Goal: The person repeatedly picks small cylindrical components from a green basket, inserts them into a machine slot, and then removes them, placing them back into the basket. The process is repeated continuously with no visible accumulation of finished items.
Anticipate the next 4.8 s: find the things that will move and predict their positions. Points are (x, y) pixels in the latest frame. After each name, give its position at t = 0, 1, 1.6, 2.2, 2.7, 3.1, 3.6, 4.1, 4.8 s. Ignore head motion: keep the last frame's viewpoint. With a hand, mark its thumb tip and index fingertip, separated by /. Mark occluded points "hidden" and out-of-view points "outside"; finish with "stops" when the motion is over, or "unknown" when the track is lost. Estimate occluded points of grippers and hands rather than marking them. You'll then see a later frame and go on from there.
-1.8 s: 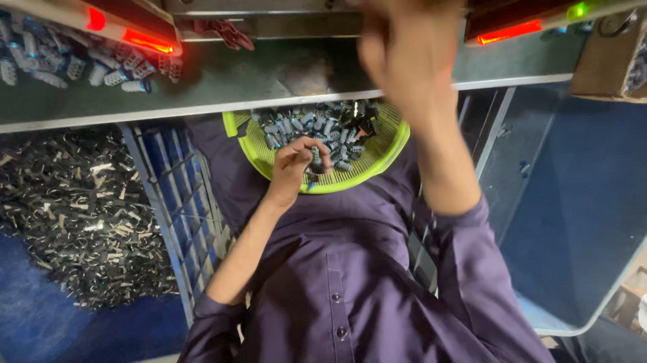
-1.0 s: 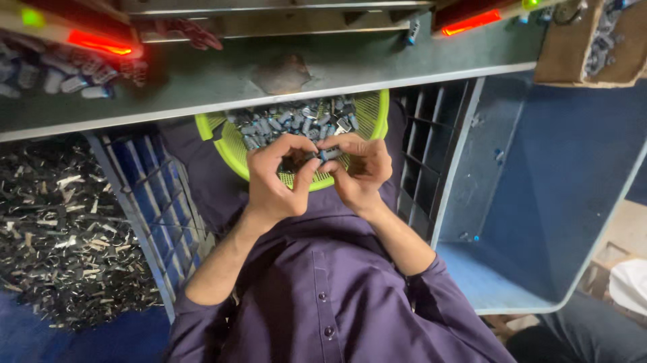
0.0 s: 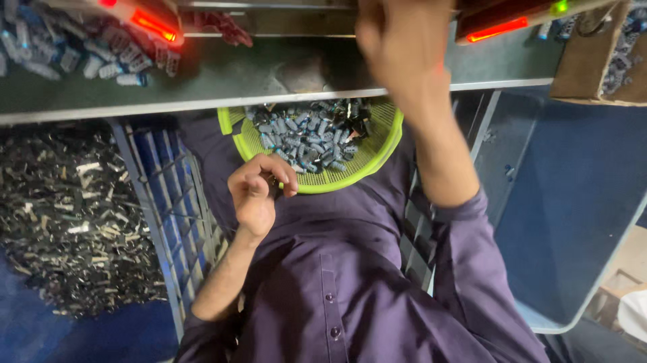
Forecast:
grey cylindrical component with blue cap: hidden (341, 140) (324, 172) (330, 162) hidden hidden hidden hidden hidden
grey cylindrical component with blue cap: hidden hidden hidden hidden hidden hidden (318, 152) (342, 150) (372, 140)
left hand: (248, 179)/(283, 181) (300, 174)/(298, 172) (317, 166)/(319, 164) (289, 150)/(301, 150) (316, 142)/(311, 137) (342, 131)/(325, 119) (321, 157)/(317, 146) (338, 158)/(327, 147) (223, 211)/(229, 206)
right hand: (374, 9)/(371, 7) (346, 141)/(351, 134) (323, 169)/(332, 162) (332, 156)/(332, 149) unknown

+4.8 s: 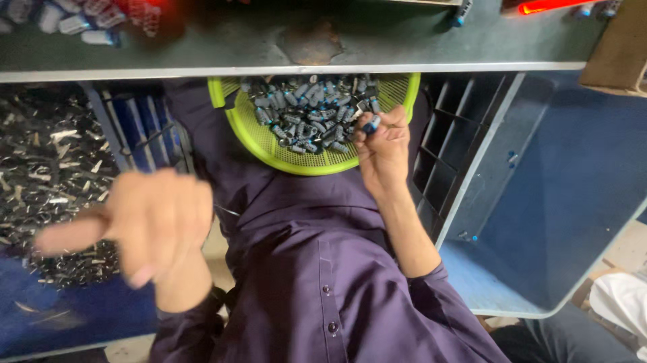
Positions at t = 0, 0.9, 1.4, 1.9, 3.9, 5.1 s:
grey cylindrical component with blue cap: (372, 125) (418, 119) hidden hidden hidden hidden
left hand: (194, 214)/(203, 206) (362, 119)/(364, 112) (335, 139)/(335, 133) (325, 136)/(317, 132) (257, 167)/(236, 152) (334, 135)/(325, 127)
right hand: (372, 123)/(386, 117) (421, 119)/(433, 114) (402, 20)/(426, 23) unknown

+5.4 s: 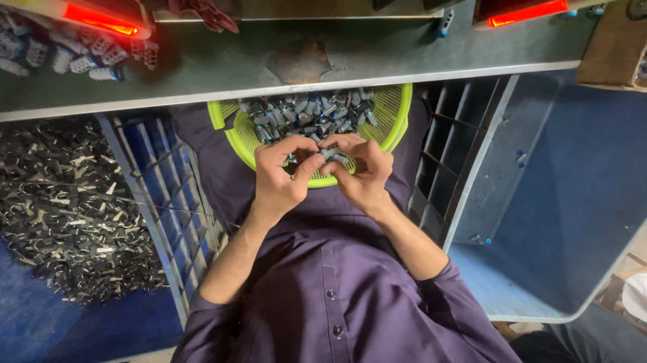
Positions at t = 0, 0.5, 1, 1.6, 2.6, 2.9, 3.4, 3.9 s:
grey cylindrical component with blue cap: (332, 154) (350, 147) (328, 187) (338, 152) outside outside outside hidden
grey cylindrical component with blue cap: hidden hidden hidden hidden (273, 167) (271, 167) (286, 155) (302, 141)
left hand: (324, 156)/(316, 153) (310, 163)/(296, 155) (320, 183)/(325, 182) (288, 169)/(284, 168) (298, 154)/(291, 167) (294, 153)/(289, 164) (294, 158)/(289, 159) (289, 150)/(282, 147)
right hand: (327, 160)/(345, 148) (355, 155)/(360, 137) (334, 182)/(345, 179) (335, 166)/(342, 142) outside outside (295, 158)/(288, 145) (303, 147)/(313, 129)

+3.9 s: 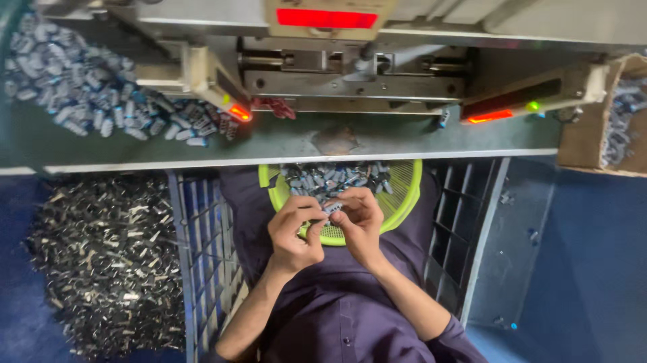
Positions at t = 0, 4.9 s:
grey cylindrical component with blue cap: (333, 209) (386, 169)
right hand: (331, 214)/(341, 200) (388, 168)/(386, 162)

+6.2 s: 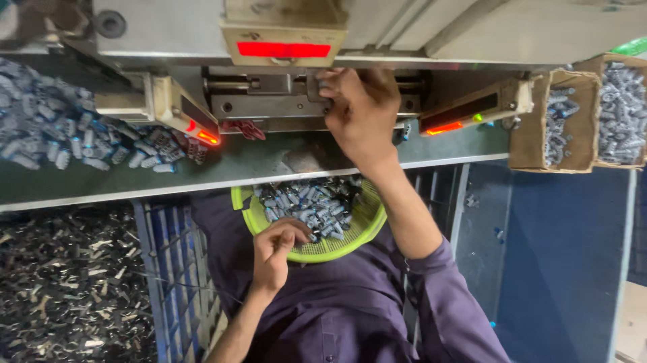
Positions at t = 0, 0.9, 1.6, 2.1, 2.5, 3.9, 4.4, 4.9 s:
grey cylindrical component with blue cap: hidden hidden hidden hidden hidden hidden (312, 239) (330, 234)
left hand: (295, 229)/(305, 236) (314, 235)/(310, 229) (298, 241)/(293, 231) (298, 198)/(299, 189) (325, 236)/(326, 226) (298, 265)/(311, 268) (300, 252)/(303, 252) (321, 249)/(325, 246)
right hand: (341, 87)/(335, 80) (325, 230)/(337, 218) (333, 106)/(326, 102) unknown

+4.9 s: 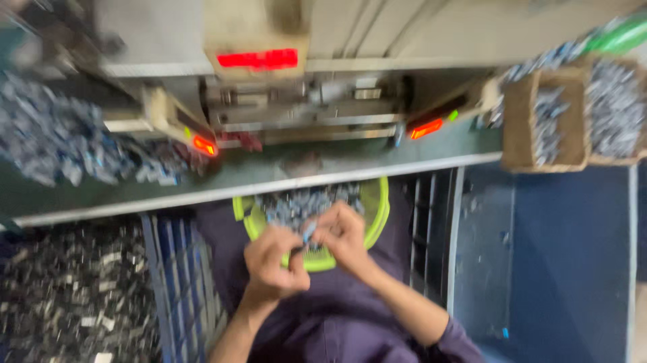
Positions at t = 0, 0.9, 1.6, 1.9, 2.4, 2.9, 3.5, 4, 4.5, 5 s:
grey cylindrical component with blue cap: hidden hidden hidden hidden hidden (295, 230) (346, 102) hidden hidden hidden
grey cylindrical component with blue cap: hidden hidden hidden hidden hidden hidden hidden hidden (337, 217) (365, 200)
left hand: (295, 245)/(298, 241) (322, 170)/(332, 162) unknown
right hand: (311, 232)/(321, 226) (306, 113)/(305, 86) (376, 185)/(372, 171) (363, 212)/(357, 203) (324, 235)/(319, 221) (296, 236)/(302, 230) (373, 113)/(369, 108) (351, 208)/(348, 190) (340, 221)/(350, 207) (362, 204)/(377, 192)

